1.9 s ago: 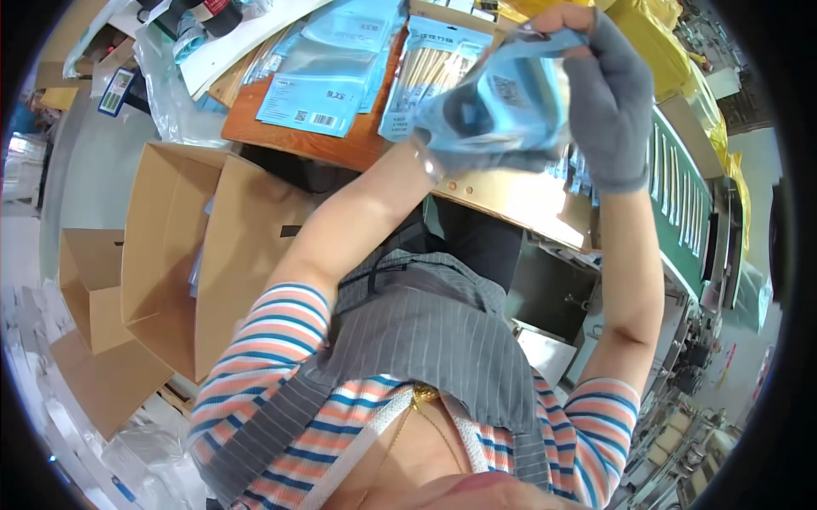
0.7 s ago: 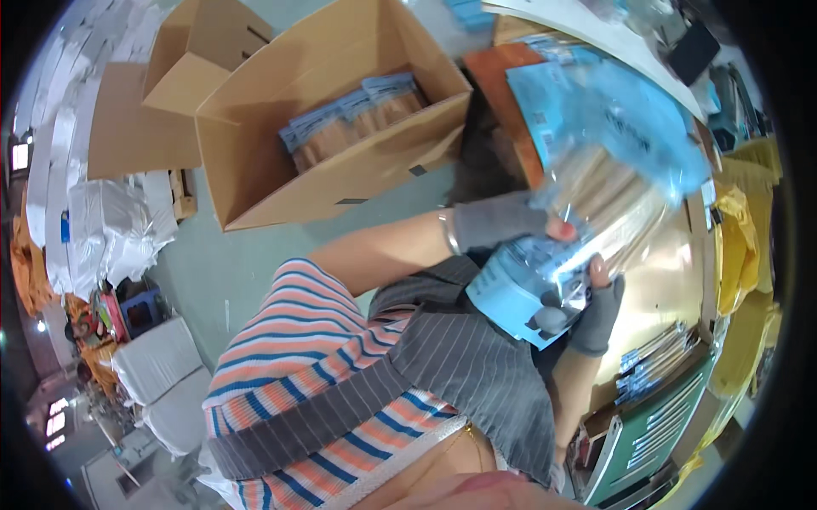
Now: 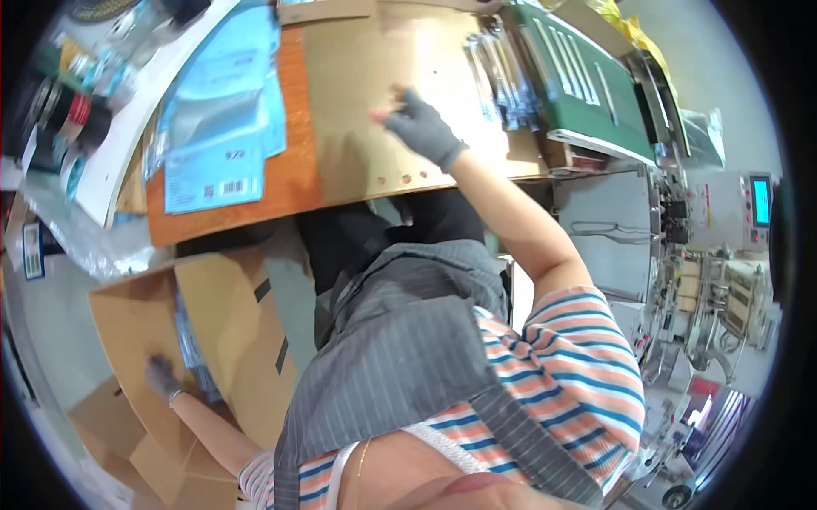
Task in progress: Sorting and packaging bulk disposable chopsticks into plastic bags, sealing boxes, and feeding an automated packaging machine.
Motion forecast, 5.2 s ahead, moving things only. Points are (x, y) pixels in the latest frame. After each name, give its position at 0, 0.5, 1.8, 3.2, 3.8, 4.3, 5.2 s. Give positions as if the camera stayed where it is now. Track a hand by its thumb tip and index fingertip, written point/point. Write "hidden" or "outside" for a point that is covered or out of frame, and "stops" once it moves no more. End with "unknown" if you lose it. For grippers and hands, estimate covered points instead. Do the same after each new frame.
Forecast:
bundle of wrapped chopsticks: (500, 79) (500, 79) (430, 92) (434, 213) (427, 221) (419, 219) hidden
blue plastic bag with clear window: (217, 121) (217, 121) (217, 121) (219, 128) (296, 116) (373, 93) outside
left hand: (161, 342)/(159, 335) (294, 153)/(292, 148) (440, 61)/(424, 79) (218, 182)/(198, 180) (325, 136)/(322, 135) (432, 144)/(417, 149) outside
right hand: (375, 116)/(398, 91) (610, 88)/(614, 107) (430, 68)/(439, 78) (418, 133)/(417, 151) (409, 140)/(401, 153) (418, 153)/(402, 158) (496, 6)/(494, 2)

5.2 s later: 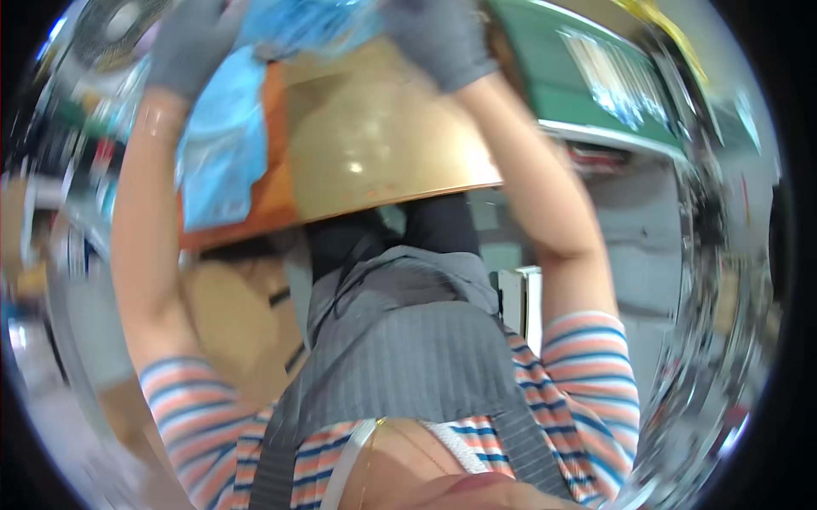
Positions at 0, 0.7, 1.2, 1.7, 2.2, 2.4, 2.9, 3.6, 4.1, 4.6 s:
blue plastic bag with clear window: (306, 23) (320, 88) (388, 65) stops
left hand: (249, 1)/(248, 5) (364, 163)/(351, 139) (612, 235)/(600, 224) unknown
right hand: (379, 2)/outside (400, 200)/(408, 178) (714, 294)/(721, 267) unknown

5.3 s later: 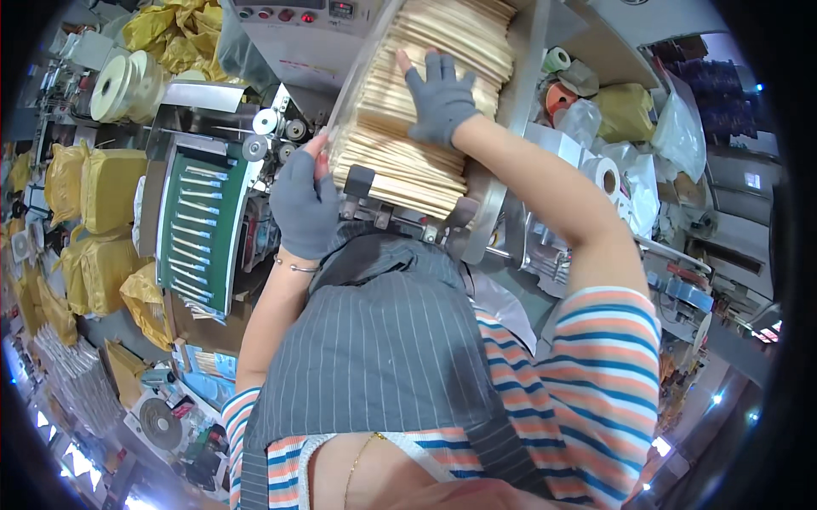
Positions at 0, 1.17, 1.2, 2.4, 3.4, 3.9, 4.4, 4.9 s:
pile of bare bamboo chopsticks: (428, 108) (424, 115) (422, 117) (426, 119) (425, 92) (417, 121) (421, 123) (425, 113)
left hand: (323, 158)/(325, 137) (314, 170)/(314, 149) (313, 171)/(314, 149) (320, 176)/(319, 148) (327, 150)/(328, 128) (322, 165)/(323, 135) (309, 180)/(310, 151) (319, 167)/(320, 143)
right hand: (412, 125)/(404, 55) outside outside outside (406, 186)/(384, 99) (466, 32)/outside (471, 1)/outside (394, 96)/(425, 66)

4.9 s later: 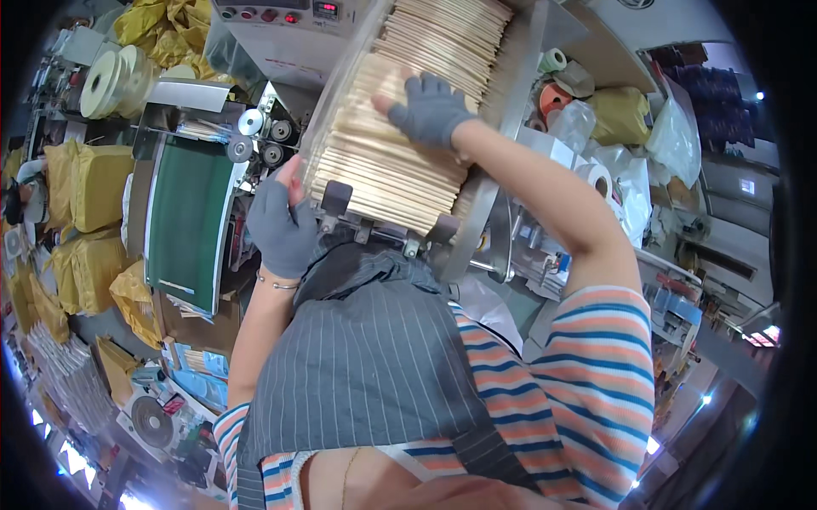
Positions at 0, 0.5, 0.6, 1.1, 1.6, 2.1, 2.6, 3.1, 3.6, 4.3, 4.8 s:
bare bamboo chopstick: hidden hidden hidden hidden hidden (214, 270) (201, 286) (206, 292) (254, 373) (280, 407) (192, 369)
bare bamboo chopstick: hidden hidden hidden hidden hidden hidden hidden hidden (467, 28) (281, 406) (192, 368)
left hand: (294, 184)/(295, 160) (292, 190)/(296, 158) (292, 193)/(295, 162) (288, 198)/(289, 169) (294, 163)/(294, 132) (174, 256)/(194, 232) (172, 279)/(189, 257) (177, 285)/(192, 261) (234, 275)/(247, 247) (269, 407)/(269, 397) (183, 367)/(184, 362)
right hand: (376, 104)/(411, 69) (486, 20)/(483, 18) (489, 24)/(486, 22) (473, 29)/(472, 28) (415, 138)/(406, 135) (491, 7)/(489, 6) (493, 9)/(493, 7) (486, 9)/(486, 6) (461, 123)/(454, 120) (198, 282)/(186, 267) (184, 235)/(173, 224)

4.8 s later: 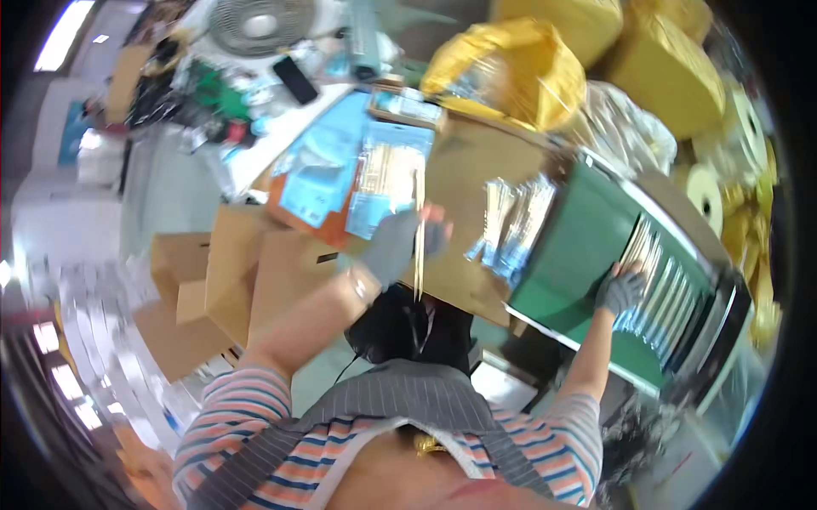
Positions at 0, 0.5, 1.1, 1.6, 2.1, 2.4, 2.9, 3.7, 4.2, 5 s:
blue plastic bag with clear window: (388, 178) (388, 178) (388, 178) (388, 178) (388, 178) (388, 178) (388, 178) (388, 178) (388, 178) (390, 203)
bundle of wrapped chopsticks: (513, 227) (520, 222) (478, 216) (430, 272) (355, 319) (354, 306) (345, 309) (389, 324) (385, 331) hidden
blue plastic bag with clear window: (323, 162) (323, 162) (323, 162) (323, 162) (329, 172) (344, 160) (334, 150) (413, 211) (397, 278) (399, 190)
left hand: (429, 209)/(438, 211) (470, 188)/(469, 199) (493, 207)/(492, 207) (443, 282)/(461, 248) (324, 218)/(322, 212) (317, 194)/(311, 190) (305, 182)/(307, 179) (413, 261)/(414, 256) (386, 328)/(384, 321) (365, 218)/(362, 201)
right hand: (618, 269)/(642, 266) (516, 214)/(556, 214) (496, 206)/(498, 202) (425, 272)/(470, 239) (384, 277)/(385, 283) (386, 263)/(386, 271) (372, 268)/(368, 259) (419, 285)/(419, 269) (422, 330)/(432, 328) (421, 228)/(427, 218)

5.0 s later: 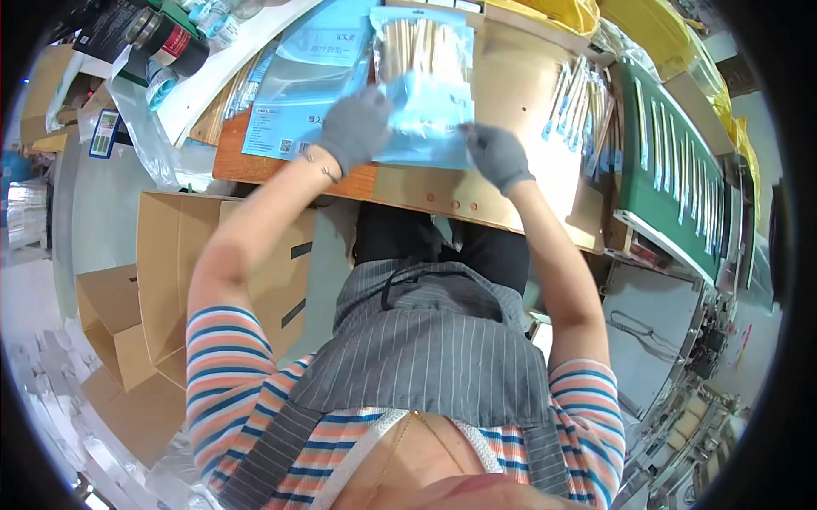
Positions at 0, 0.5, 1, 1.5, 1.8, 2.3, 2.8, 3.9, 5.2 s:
blue plastic bag with clear window: (429, 110) (434, 123) (226, 270) hidden hidden hidden hidden hidden hidden
blue plastic bag with clear window: (424, 92) (448, 128) (245, 250) (215, 256) hidden hidden hidden hidden hidden
bundle of wrapped chopsticks: (582, 112) (582, 112) (582, 112) (582, 112) (573, 106) (547, 85) (549, 97) (554, 76) (542, 96)
left hand: (397, 122)/(386, 100) (425, 136)/(423, 133) (187, 293)/(212, 256) (172, 223)/(175, 224) (270, 130)/(263, 114) (498, 92)/(485, 68) (513, 107)/(506, 81) (561, 85)/(542, 59) (539, 132)/(543, 85)
right hand: (477, 126)/(478, 115) (459, 139)/(441, 141) (255, 230)/(270, 203) (453, 161)/(475, 140) (540, 105)/(580, 104) (584, 92)/(594, 89) (666, 153)/(677, 157) (558, 75)/(552, 68) (543, 101)/(558, 62)

